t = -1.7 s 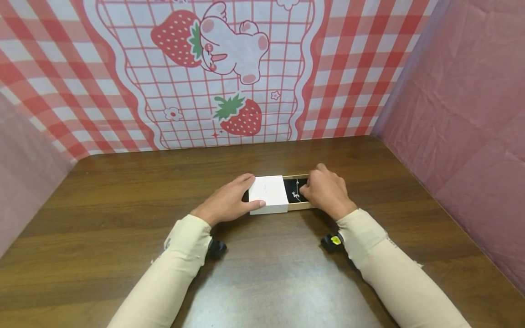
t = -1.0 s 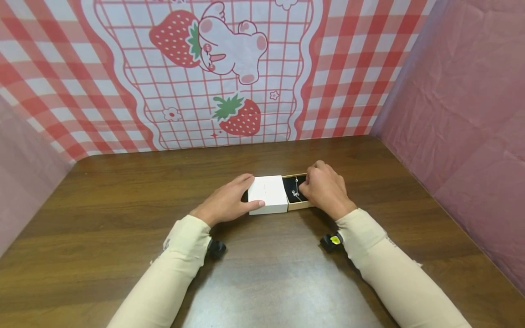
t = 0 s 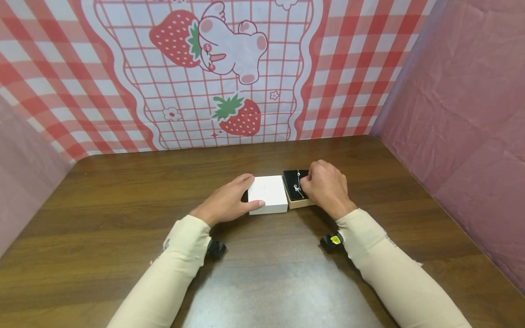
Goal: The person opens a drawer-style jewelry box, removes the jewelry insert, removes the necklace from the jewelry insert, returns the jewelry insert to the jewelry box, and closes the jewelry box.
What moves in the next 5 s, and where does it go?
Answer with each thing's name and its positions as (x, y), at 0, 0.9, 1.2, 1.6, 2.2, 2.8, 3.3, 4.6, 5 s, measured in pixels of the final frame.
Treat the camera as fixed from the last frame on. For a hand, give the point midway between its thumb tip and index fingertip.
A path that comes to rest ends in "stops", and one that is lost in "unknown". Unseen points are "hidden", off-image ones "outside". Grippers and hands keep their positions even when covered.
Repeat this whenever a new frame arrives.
right hand: (313, 180) (313, 178) (313, 177) (312, 176) (311, 170) (310, 170) (309, 170) (303, 170) (301, 171)

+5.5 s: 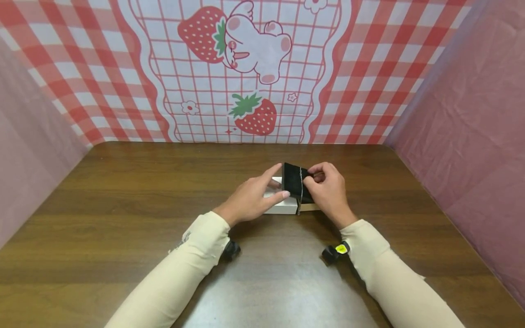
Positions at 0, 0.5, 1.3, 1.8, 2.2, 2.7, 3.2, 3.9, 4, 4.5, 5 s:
black velvet jewelry insert: (298, 182) (295, 183) (293, 183) (291, 178) (290, 175) (291, 175) (289, 169) (282, 161) stops
silver necklace: (301, 186) (298, 186) (296, 186) (293, 183) (291, 182) (292, 181) (291, 177) (285, 169) stops
left hand: (289, 177) (286, 178) (288, 187) (286, 186) (285, 184) (286, 183) (283, 178) (279, 170) stops
right hand: (313, 175) (310, 176) (311, 172) (316, 166) (314, 166) (311, 166) (309, 172) (305, 170) (306, 171) (300, 178) (294, 185)

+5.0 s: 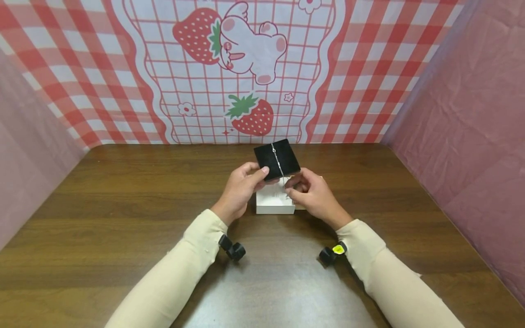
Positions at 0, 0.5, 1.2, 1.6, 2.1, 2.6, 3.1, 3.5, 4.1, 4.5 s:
black velvet jewelry insert: (277, 160) (276, 161) (276, 163) (275, 163) (275, 164) (275, 164) (276, 166) (278, 168) (280, 171) (281, 171)
silver necklace: (281, 169) (280, 170) (284, 169) (285, 167) (287, 167) (288, 165) (288, 168) (290, 169) (292, 173) (293, 174)
right hand: (291, 185) (290, 186) (299, 181) (302, 179) (303, 178) (305, 176) stops

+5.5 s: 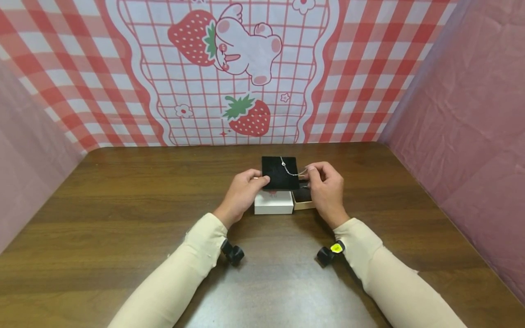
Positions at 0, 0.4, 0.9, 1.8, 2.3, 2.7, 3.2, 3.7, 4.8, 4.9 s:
black velvet jewelry insert: (280, 173) (282, 178) (283, 182) stops
silver necklace: (294, 174) (296, 177) (298, 178) (302, 175) (305, 175) (305, 175) (308, 173) (324, 181) (333, 176) (334, 177)
right hand: (313, 169) (316, 167) (317, 166) (322, 163) (325, 162) (325, 163) (329, 162) (335, 160) (348, 156) (349, 156)

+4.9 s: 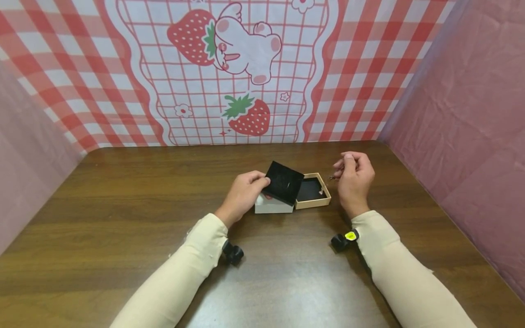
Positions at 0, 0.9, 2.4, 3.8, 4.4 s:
silver necklace: (334, 176) (342, 180) (337, 192) stops
right hand: (348, 155) (355, 157) (345, 171) (340, 174) (340, 172)

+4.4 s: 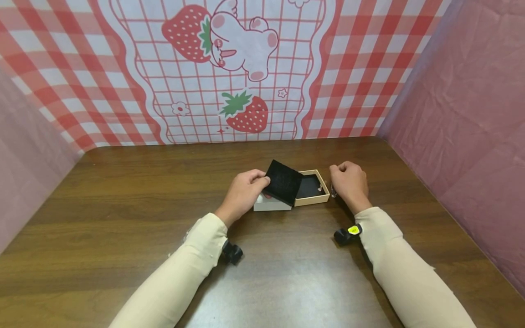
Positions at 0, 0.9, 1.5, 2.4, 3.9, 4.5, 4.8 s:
black velvet jewelry insert: (282, 182) (283, 183) (283, 183) (283, 180) (290, 178) (294, 173) (296, 173)
left hand: (275, 179) (276, 179) (276, 179) (277, 180) (284, 175) (288, 175) (292, 176)
right hand: (339, 169) (339, 168) (338, 171) (331, 172) (326, 176) stops

